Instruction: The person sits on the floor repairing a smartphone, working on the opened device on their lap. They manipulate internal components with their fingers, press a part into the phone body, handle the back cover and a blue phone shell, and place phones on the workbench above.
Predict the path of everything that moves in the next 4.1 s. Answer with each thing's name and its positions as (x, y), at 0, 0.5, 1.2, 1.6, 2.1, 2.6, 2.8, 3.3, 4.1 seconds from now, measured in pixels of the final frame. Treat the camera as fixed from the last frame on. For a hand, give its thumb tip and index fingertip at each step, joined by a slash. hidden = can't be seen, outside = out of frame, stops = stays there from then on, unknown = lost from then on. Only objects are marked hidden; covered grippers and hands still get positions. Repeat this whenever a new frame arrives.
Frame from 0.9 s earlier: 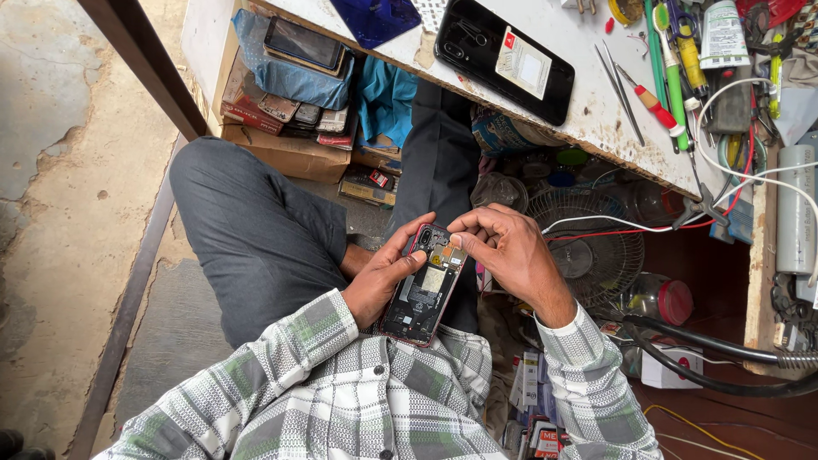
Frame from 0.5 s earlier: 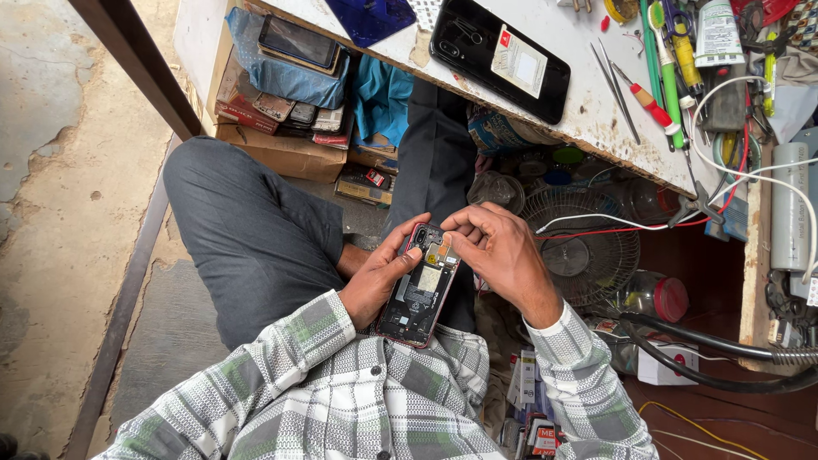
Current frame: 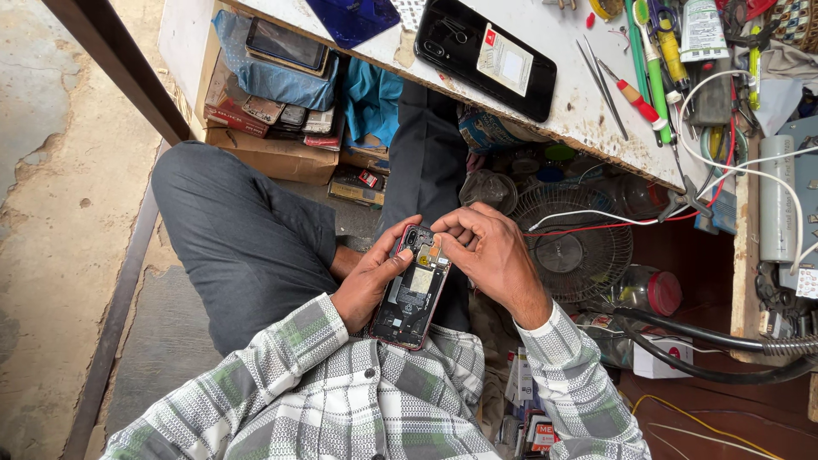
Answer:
left hand: (409, 251)/(418, 221) (407, 253)/(416, 221) (411, 258)/(421, 226) (411, 265)/(422, 234) (414, 264)/(427, 238) (413, 263)/(427, 239) (413, 264)/(427, 239) (413, 263)/(429, 238) (411, 266)/(423, 241)
right hand: (438, 237)/(440, 228) (438, 240)/(439, 230) (440, 251)/(441, 240) (441, 259)/(442, 250) (443, 258)/(443, 249) (443, 260)/(443, 249) (446, 260)/(445, 251) (442, 259)/(442, 252) (438, 262)/(437, 251)

